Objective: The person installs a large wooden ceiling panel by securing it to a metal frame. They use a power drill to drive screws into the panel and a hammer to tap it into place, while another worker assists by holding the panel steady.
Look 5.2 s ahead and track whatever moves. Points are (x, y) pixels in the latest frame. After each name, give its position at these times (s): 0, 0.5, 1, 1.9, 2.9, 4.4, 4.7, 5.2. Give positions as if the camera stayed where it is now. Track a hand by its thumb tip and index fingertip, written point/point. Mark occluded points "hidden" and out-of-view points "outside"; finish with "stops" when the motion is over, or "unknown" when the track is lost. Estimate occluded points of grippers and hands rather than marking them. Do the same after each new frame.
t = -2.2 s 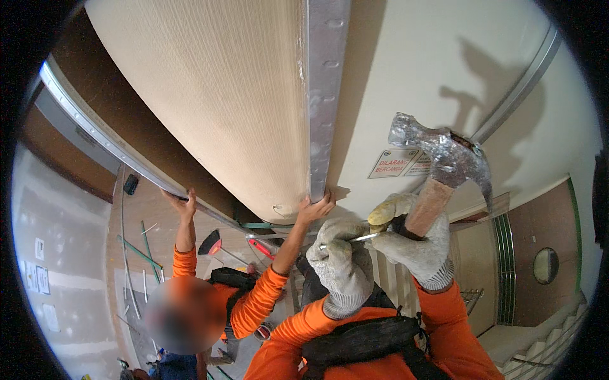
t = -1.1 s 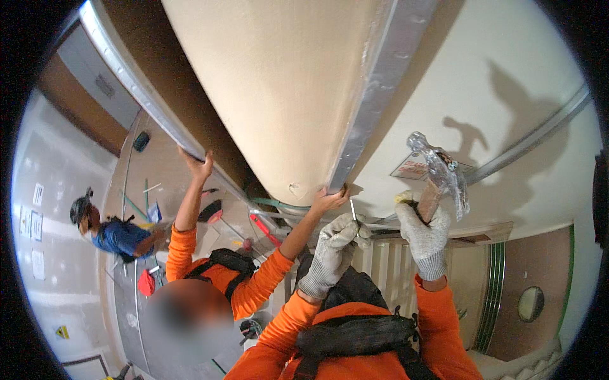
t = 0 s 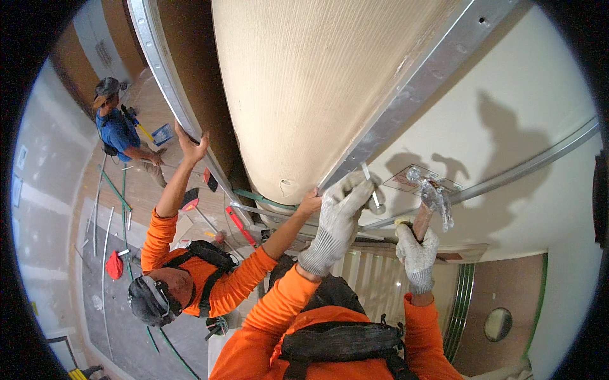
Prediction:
claw hammer with wooden handle: (429, 202) (432, 204) (434, 203) (434, 208) (413, 229) (460, 167) (445, 156) (414, 175)
long metal nail: (371, 185) (397, 135) (332, 148) (410, 124) (415, 112) (414, 109) hidden hidden
left hand: (367, 184)/(374, 183) (384, 128)/(397, 135) (325, 156)/(328, 142) (403, 115)/(416, 122) (406, 114)/(418, 123) (406, 112)/(420, 119) (407, 111)/(420, 116) (404, 150)/(399, 123)
right hand: (399, 227)/(403, 226) (401, 228)/(408, 221) (408, 225)/(408, 225) (409, 227)/(410, 226) (415, 240)/(431, 224) (422, 169)/(443, 153) (421, 156)/(433, 140) (422, 154)/(432, 138)

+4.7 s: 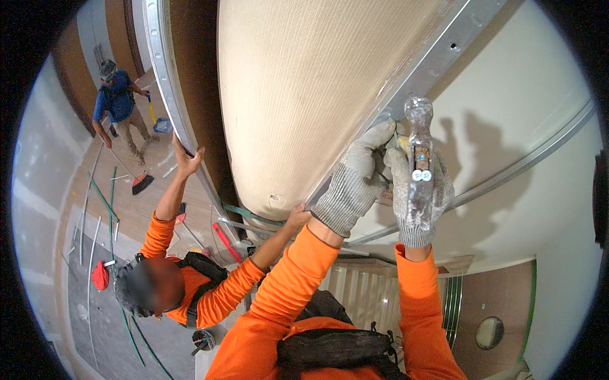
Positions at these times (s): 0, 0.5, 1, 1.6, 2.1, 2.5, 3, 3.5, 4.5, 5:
claw hammer with wooden handle: (420, 163) (390, 179) (383, 188) (411, 262) (409, 211) (400, 205) (404, 270) (391, 244) (400, 205) (420, 260)
left hand: (384, 125)/(396, 129) (382, 161)/(377, 136) (399, 156)/(406, 125) (397, 148)/(408, 127) (393, 144)/(405, 123) (393, 140)/(401, 123) (388, 139)/(399, 118) (388, 138)/(396, 122) (389, 138)/(398, 121) (393, 139)/(402, 122)
right hand: (397, 165)/(408, 150) (396, 161)/(405, 146) (402, 176)/(409, 158) (394, 247)/(412, 227) (393, 232)/(417, 211) (388, 222)/(409, 206) (392, 243)/(402, 233) (384, 236)/(404, 209) (392, 218)/(411, 200) (415, 253)/(421, 240)

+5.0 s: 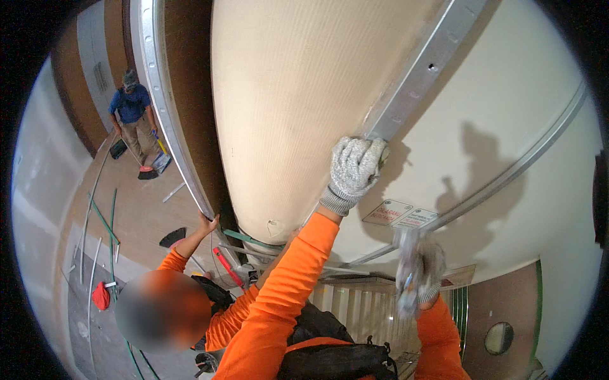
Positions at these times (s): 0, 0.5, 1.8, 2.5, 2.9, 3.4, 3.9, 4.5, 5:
claw hammer with wooden handle: (409, 271) (426, 217) (442, 204) (426, 248) (407, 215) (406, 268) (405, 228) (383, 233) (385, 221)
long metal nail: hidden hidden (391, 157) (390, 142) (386, 142) (386, 140) (384, 139) (378, 138) (378, 140)
left hand: (377, 160)/(384, 143) (381, 209)/(389, 182) (386, 158)/(395, 164) (383, 146)/(399, 155) (379, 146)/(393, 156) (380, 145)/(393, 156) (380, 146)/(391, 160) (368, 143)/(383, 149) (374, 146)/(384, 159)
right hand: (404, 265)/(409, 252) (374, 224)/(384, 212) (393, 187)/(403, 181) (420, 239)/(415, 225) (405, 242)/(420, 223) (409, 264)/(418, 238) (397, 250)/(412, 235) (383, 245)/(403, 224) (390, 239)/(403, 224)

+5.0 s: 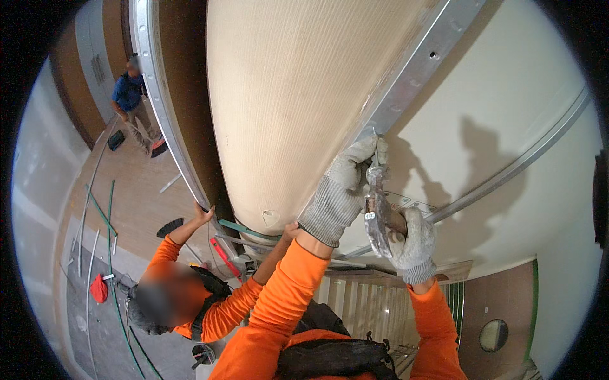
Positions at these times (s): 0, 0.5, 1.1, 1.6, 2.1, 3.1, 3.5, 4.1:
claw hammer with wooden handle: (380, 214) (383, 211) (383, 240) (380, 251) (387, 262) (417, 222) (446, 208) (439, 223)
left hand: (370, 139)/(379, 152) (370, 140)/(380, 151) (370, 135)/(380, 145) (371, 141)/(380, 156) (374, 134)/(380, 149) (370, 142)/(378, 154) (377, 189)/(383, 193) (362, 218)/(369, 222)
right hand: (385, 232)/(398, 218) (386, 227)/(399, 217) (384, 243)/(398, 225) (393, 250)/(401, 228) (392, 245)/(406, 231) (393, 239)/(407, 222) (393, 216)/(402, 204) (379, 238)/(389, 224)

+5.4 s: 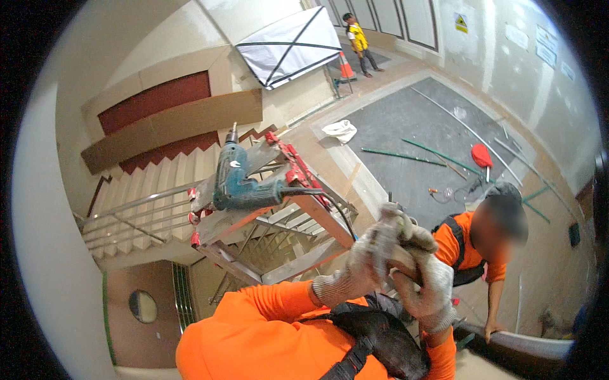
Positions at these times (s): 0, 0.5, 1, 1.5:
claw hammer with wooden handle: (392, 252) (201, 214) (171, 209) (253, 224)
teal power drill: (240, 182) (240, 182) (230, 177) (308, 75)
left hand: (407, 234)/(411, 241) (143, 199)/(168, 208) (125, 184)/(135, 196) (259, 210)/(241, 181)
right hand: (397, 271)/(409, 251) (262, 202)/(272, 172) (265, 207)/(247, 173) (362, 211)/(378, 115)

